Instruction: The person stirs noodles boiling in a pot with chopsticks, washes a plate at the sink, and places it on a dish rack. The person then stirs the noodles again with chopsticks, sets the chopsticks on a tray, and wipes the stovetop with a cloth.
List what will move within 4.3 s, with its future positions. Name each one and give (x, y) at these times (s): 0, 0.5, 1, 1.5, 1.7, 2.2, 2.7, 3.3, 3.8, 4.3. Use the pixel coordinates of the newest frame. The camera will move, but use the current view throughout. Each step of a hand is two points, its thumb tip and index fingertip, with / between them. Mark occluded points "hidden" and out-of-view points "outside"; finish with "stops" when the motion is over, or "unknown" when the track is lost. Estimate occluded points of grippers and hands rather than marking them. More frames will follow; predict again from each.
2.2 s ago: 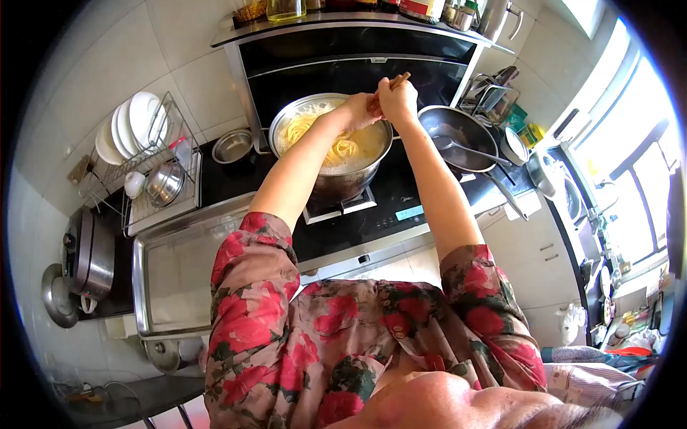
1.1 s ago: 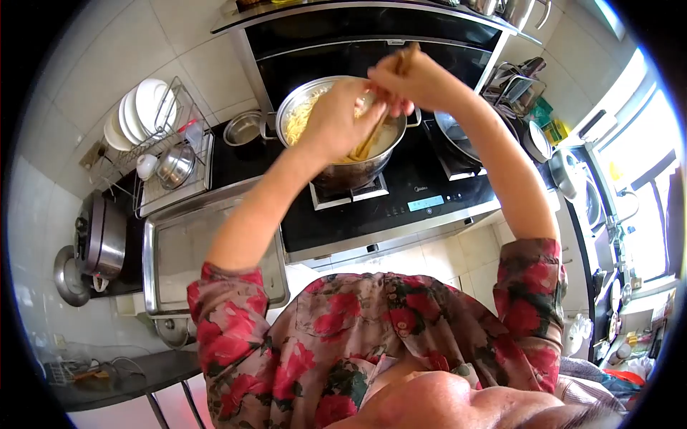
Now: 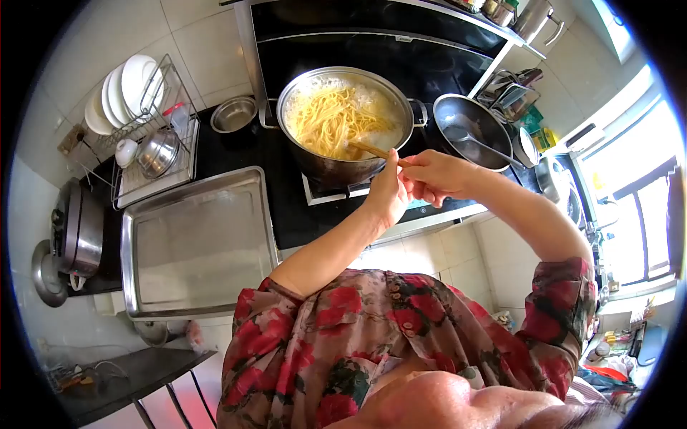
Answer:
wooden chopsticks: (384, 154) (382, 155) (391, 160) (405, 168) (414, 164) (431, 148) (428, 141) (464, 150) (400, 114) (404, 132)
yellow noodles: (331, 122) (327, 119) (332, 115) (342, 115) (349, 115) (362, 108) (343, 121) (348, 124) (336, 119) (325, 123)
left hand: (395, 152)/(419, 163) (406, 167)/(416, 164) (415, 183)/(422, 181) (426, 193)/(434, 192) (435, 192)/(444, 191) (454, 179)/(463, 179) (450, 154)/(467, 161) (472, 168)/(473, 137) (426, 137)/(427, 116) (400, 162)/(390, 128)
right hand: (400, 170)/(409, 192) (405, 184)/(407, 197) (413, 201)/(406, 199) (424, 210)/(419, 211) (433, 207)/(427, 209) (451, 195)/(446, 201) (458, 170)/(456, 171) (512, 179)/(516, 177) (425, 115)/(425, 112) (417, 133)/(434, 133)

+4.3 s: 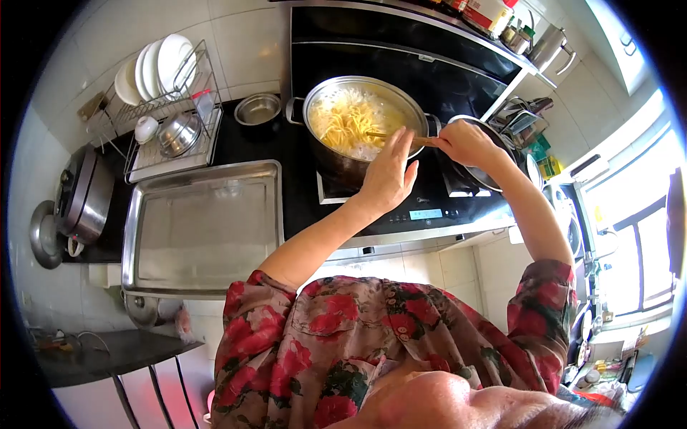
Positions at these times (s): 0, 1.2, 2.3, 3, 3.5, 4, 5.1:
wooden chopsticks: (420, 140) (415, 135) (456, 145) (432, 145) stops
yellow noodles: (348, 124) (355, 124) (376, 125) (363, 122) stops
left hand: (415, 165)/(409, 133) (424, 181)/(425, 141) (406, 217)/(412, 201) (392, 241)/(393, 229) (454, 306)/(452, 296) (408, 344)/(403, 342) (410, 355)/(413, 347)
right hand: (432, 142)/(446, 145) (442, 142)/(442, 140) (491, 157)/(493, 159) (409, 256)/(410, 248) (465, 308)/(462, 305) (438, 330)/(436, 327) (445, 366)/(444, 362)

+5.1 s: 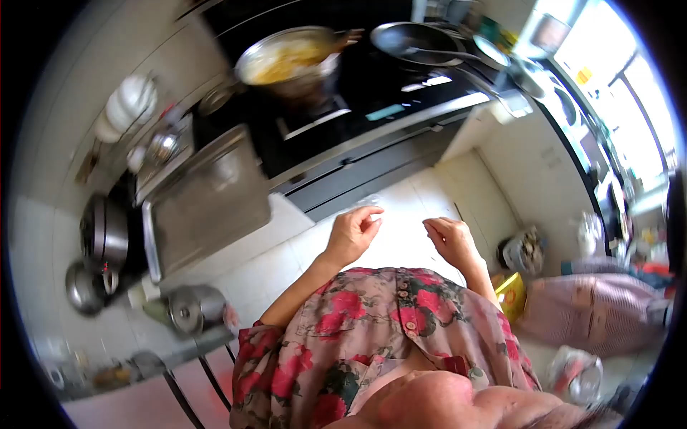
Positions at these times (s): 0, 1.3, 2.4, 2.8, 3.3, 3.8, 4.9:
left hand: (378, 221)/(380, 212) (492, 155)/(494, 151) (328, 324)/(323, 319) (260, 332)/(256, 327) (191, 325)/(191, 323) (143, 323)/(144, 319) (95, 278)/(98, 282)
right hand: (429, 229)/(428, 225) (507, 168)/(506, 168) (353, 291)/(353, 290) (268, 286)/(266, 286) (186, 299)/(187, 299) (148, 305)/(150, 304) (108, 276)/(108, 275)

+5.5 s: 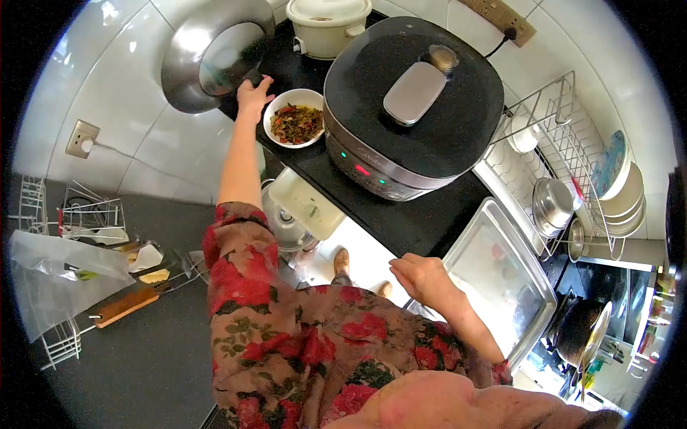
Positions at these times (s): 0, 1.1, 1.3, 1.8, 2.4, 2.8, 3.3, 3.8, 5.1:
steel and glass wok lid: (222, 54) (240, 15) (517, 135) (562, 336) (526, 428) outside outside (577, 406) (584, 374)
left hand: (268, 78)/(269, 79) (490, 377)/(490, 353) (520, 393)/(523, 380) (511, 428)/(510, 424) outside outside outside (569, 428)/(573, 420) (564, 411)/(567, 402)
right hand: (397, 271)/(396, 266) (500, 373)/(507, 367) (508, 400)/(520, 393) outside outside outside outside (575, 418)/(573, 415) (556, 427)/(557, 423)

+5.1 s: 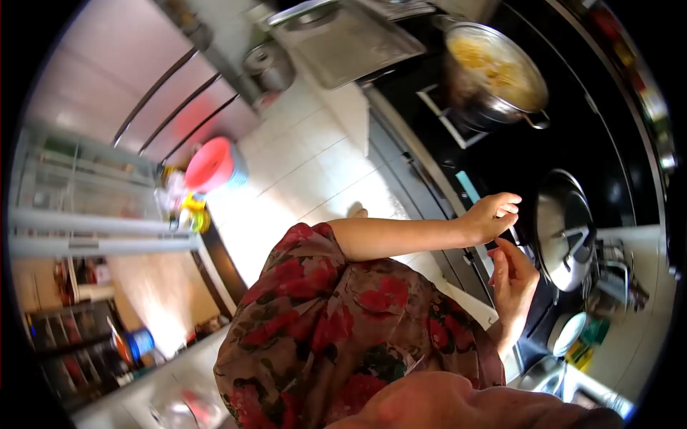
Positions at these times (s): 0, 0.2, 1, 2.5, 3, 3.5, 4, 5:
red plastic basin: (209, 165) (209, 165) (209, 165) (206, 165) (211, 167) (199, 152) (235, 118) (247, 93)
left hand: (516, 218)/(517, 200) (456, 200)/(458, 182) (228, 164)/(237, 159) (197, 181)/(202, 186) (202, 176)/(205, 181) (188, 176)/(192, 177) (199, 150)/(202, 152) (219, 103)/(222, 103)
right hand: (499, 251)/(499, 243) (453, 231)/(453, 222) (218, 180)/(223, 180) (191, 143)/(196, 144) (195, 143)/(199, 143) (191, 126)/(194, 125) (232, 100)/(233, 99) (224, 84)/(225, 86)

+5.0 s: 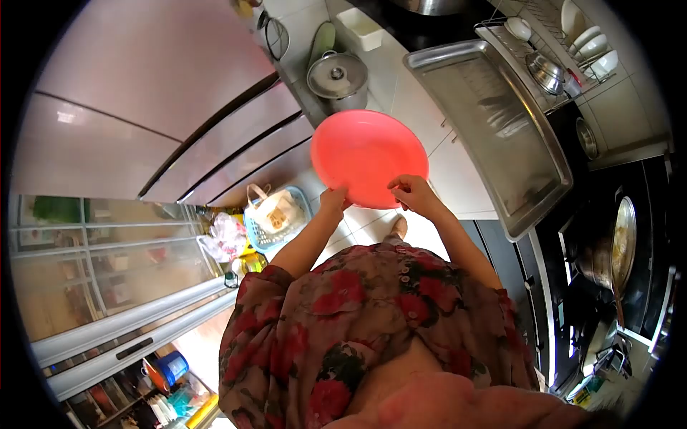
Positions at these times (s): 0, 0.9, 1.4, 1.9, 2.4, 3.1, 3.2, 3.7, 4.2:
red plastic basin: (368, 159) (335, 77) (327, 70) (328, 72) (328, 72) hidden hidden hidden hidden
left hand: (347, 187)/(345, 182) (331, 80)/(332, 83) (332, 72)/(335, 76) (359, 104)/(359, 108) (435, 187)/(431, 193) (441, 322)/(437, 323) (437, 335)/(434, 335) (431, 416)/(429, 411) (454, 426)/(451, 423)
right hand: (393, 193)/(390, 190) (380, 83)/(378, 84) (368, 81)/(366, 82) (381, 78)/(380, 79) (435, 185)/(437, 186) (441, 325)/(439, 326) (440, 339)/(438, 339) (429, 423)/(428, 422) outside

